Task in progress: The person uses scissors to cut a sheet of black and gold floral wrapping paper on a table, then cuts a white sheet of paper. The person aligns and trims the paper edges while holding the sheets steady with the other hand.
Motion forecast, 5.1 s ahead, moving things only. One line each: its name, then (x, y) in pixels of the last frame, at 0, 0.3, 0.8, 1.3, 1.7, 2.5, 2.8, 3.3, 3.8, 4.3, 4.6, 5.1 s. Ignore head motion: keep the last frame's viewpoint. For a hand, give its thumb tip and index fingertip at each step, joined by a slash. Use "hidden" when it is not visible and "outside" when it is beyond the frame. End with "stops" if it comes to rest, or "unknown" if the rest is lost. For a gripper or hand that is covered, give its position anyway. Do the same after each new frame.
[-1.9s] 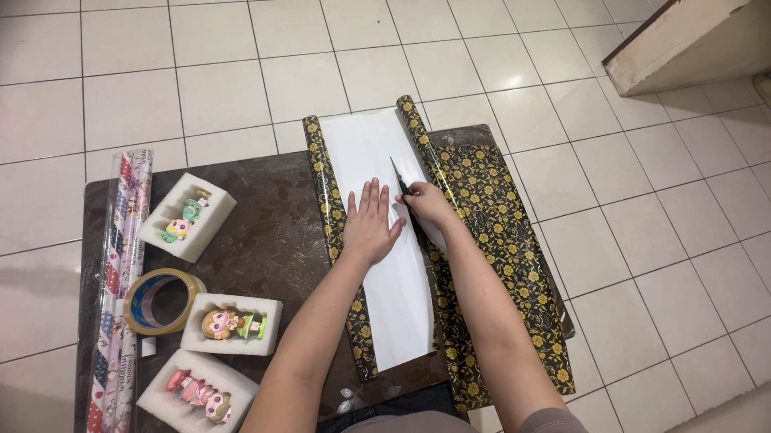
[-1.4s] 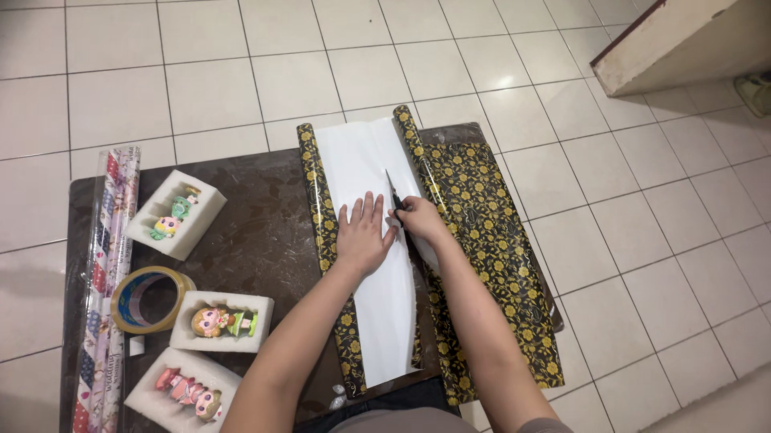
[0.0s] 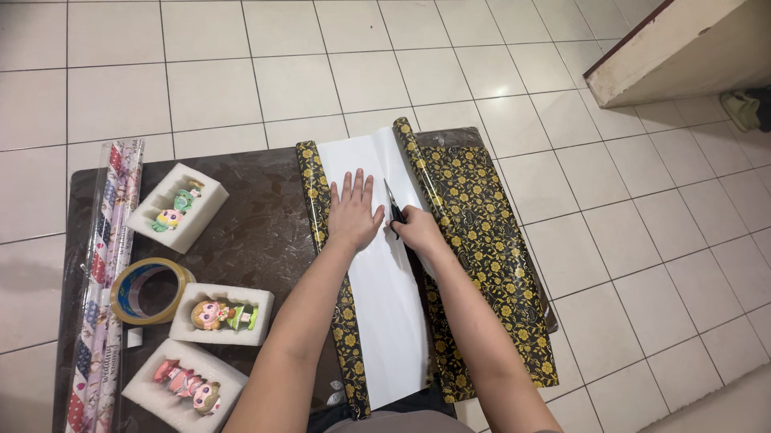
black-handled scissors: (394, 208) (393, 206) (393, 206) (392, 203) (392, 202) (391, 199) (389, 195) (390, 194) (390, 192) (387, 188) stops
right hand: (389, 224)/(402, 221) (390, 222)/(401, 219) (387, 222)/(401, 221) (388, 219)/(400, 218) (388, 218)/(400, 218) (388, 214)/(399, 212) (387, 210)/(397, 207) (387, 209)/(398, 207) (385, 206)/(398, 204) (382, 202)/(396, 201) stops

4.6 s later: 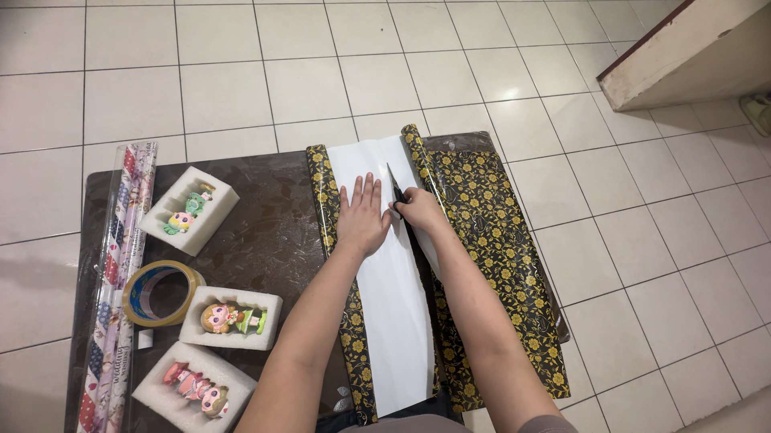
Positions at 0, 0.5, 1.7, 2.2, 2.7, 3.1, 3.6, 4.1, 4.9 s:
black-handled scissors: (396, 190) (395, 187) (397, 185) (395, 183) (396, 184) (394, 182) (394, 178) stops
left hand: (387, 213)/(376, 179) (387, 212)/(376, 180) (378, 186)/(373, 156) stops
right hand: (391, 206)/(405, 205) (390, 200)/(401, 202) (390, 198)/(402, 199) (388, 198)/(402, 198) (390, 198)/(404, 196) (389, 195)/(403, 193) (389, 190)/(402, 189) stops

